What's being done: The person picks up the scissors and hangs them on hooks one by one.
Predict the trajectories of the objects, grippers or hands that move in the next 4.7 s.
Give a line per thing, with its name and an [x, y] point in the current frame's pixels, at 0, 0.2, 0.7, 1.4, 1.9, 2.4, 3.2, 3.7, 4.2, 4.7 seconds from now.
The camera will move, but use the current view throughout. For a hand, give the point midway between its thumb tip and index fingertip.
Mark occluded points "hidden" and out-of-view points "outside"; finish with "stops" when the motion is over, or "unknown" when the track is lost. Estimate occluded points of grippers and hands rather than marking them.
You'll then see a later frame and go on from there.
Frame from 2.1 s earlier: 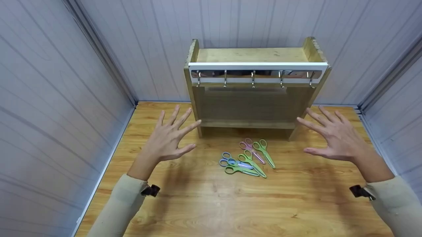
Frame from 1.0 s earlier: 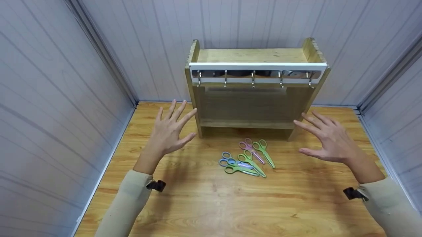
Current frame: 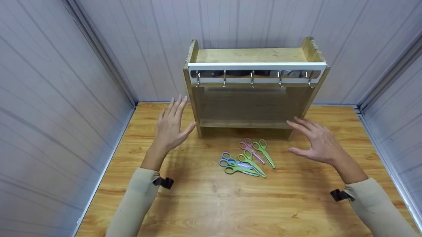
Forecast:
left hand: [189, 109] [189, 107] [191, 102] [189, 96] stops
right hand: [287, 135] [287, 134] [283, 134] [278, 134] [273, 136] [270, 139] [266, 144] [264, 145] [264, 146] [264, 149]

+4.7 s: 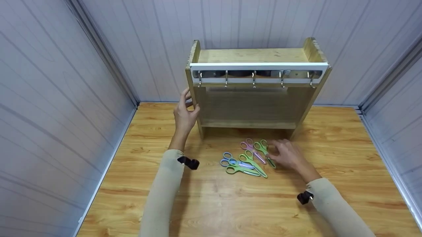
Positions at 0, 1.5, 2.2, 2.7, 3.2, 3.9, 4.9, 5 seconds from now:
green scissors: [266, 152] [266, 151] [265, 150] [265, 151] [265, 150] [266, 141] [266, 127] [267, 126]
right hand: [265, 149] [268, 154] [270, 154] [268, 154] [269, 153] [269, 144] [269, 130] [270, 130]

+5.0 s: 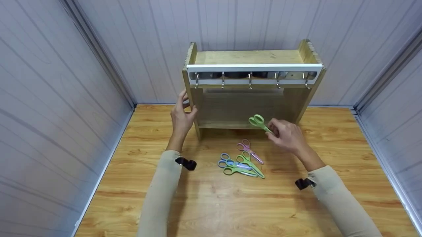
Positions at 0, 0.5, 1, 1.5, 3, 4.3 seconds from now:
green scissors: [264, 127] [266, 123] [271, 115] [279, 110] [301, 100] [313, 100]
right hand: [266, 130] [269, 126] [274, 119] [281, 115] [300, 106] [311, 106]

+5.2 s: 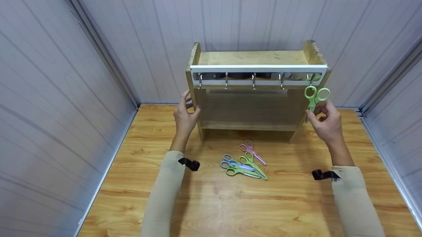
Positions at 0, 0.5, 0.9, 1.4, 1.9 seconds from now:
right hand: [309, 109] [304, 109] [303, 110] [301, 111] [299, 110]

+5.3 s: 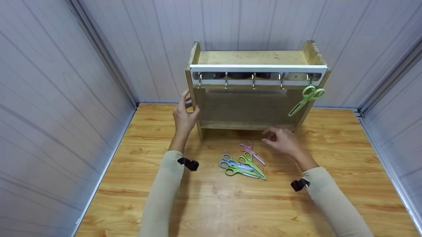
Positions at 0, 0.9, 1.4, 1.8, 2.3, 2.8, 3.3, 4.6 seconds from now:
right hand: [262, 137] [256, 144] [253, 150] [253, 154] stops

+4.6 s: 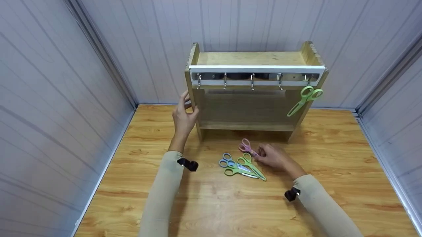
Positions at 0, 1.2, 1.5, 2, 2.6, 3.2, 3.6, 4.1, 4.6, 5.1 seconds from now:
pink scissors: [251, 151] [254, 141] [254, 140] [254, 138] [257, 135] [263, 129] [267, 125] [271, 120] [276, 114] [282, 109]
right hand: [254, 155] [258, 146] [258, 145] [258, 143] [261, 141] [267, 135] [270, 132] [274, 127] [280, 122] [285, 117]

